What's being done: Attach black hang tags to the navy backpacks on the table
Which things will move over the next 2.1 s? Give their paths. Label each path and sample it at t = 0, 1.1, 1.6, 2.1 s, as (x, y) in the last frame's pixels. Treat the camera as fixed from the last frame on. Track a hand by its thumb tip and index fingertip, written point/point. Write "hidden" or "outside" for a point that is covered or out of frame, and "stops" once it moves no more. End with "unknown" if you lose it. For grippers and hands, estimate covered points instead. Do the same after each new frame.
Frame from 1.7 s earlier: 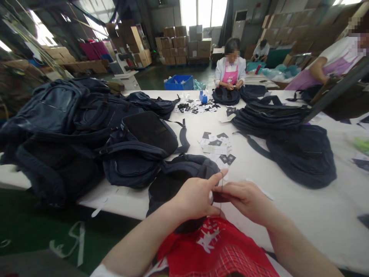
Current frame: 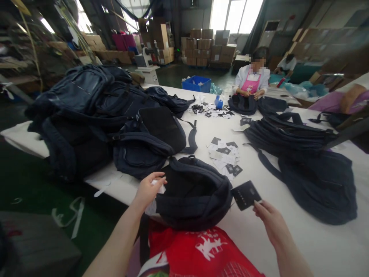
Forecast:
navy backpack: (193, 192) (201, 181) (279, 186) (334, 202)
small crumpled white paper: (159, 186) hidden hidden (180, 190)
right hand: (257, 201)/(257, 203) (217, 182)/(217, 185) (356, 181)/(331, 175) (281, 194)/(281, 194)

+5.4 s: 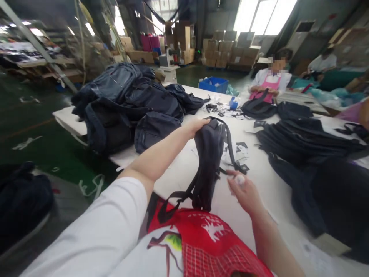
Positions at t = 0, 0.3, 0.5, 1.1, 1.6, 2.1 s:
navy backpack: (209, 162) (216, 164) (218, 160) (219, 156) (231, 158) (230, 163)
small crumpled white paper: (239, 180) (228, 173) (230, 169) (233, 162) (221, 180) (226, 178)
left hand: (211, 119)/(210, 125) (216, 118)/(213, 125) (215, 144)/(208, 143) (207, 170)/(209, 162) (221, 165)/(218, 170) (222, 163)/(217, 171)
right hand: (228, 180)/(227, 174) (216, 178)/(222, 173) (220, 167)/(222, 173) (225, 157)/(223, 158) (215, 179)/(218, 170) (225, 175)/(222, 175)

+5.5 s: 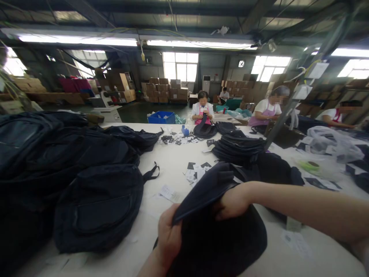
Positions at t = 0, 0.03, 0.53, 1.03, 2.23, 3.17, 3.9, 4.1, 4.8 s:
navy backpack: (218, 227) (213, 226) (177, 223) (177, 228) (165, 222) (182, 231) (211, 220) (215, 222) (218, 227)
left hand: (178, 213)/(185, 213) (174, 213)/(181, 213) (129, 226)/(133, 215) (169, 203)/(162, 200) (155, 219)/(156, 225) (111, 246)/(105, 259) (172, 245)/(168, 255) (181, 248)/(179, 258) (178, 247)/(172, 244)
right hand: (210, 194)/(210, 189) (215, 194)/(213, 191) (212, 191)/(206, 174) (199, 204)/(199, 202) unknown

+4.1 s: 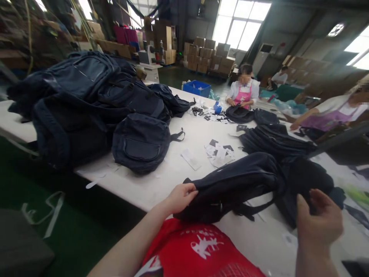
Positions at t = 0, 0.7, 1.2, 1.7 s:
navy backpack: (232, 189) (235, 192) (230, 184) (205, 180)
left hand: (197, 192)/(194, 197) (195, 191)/(190, 187) (194, 185)/(196, 180) (186, 178)/(184, 174)
right hand: (297, 194)/(311, 186) (256, 185)/(251, 181) (262, 178)/(258, 173) (260, 180)/(258, 178)

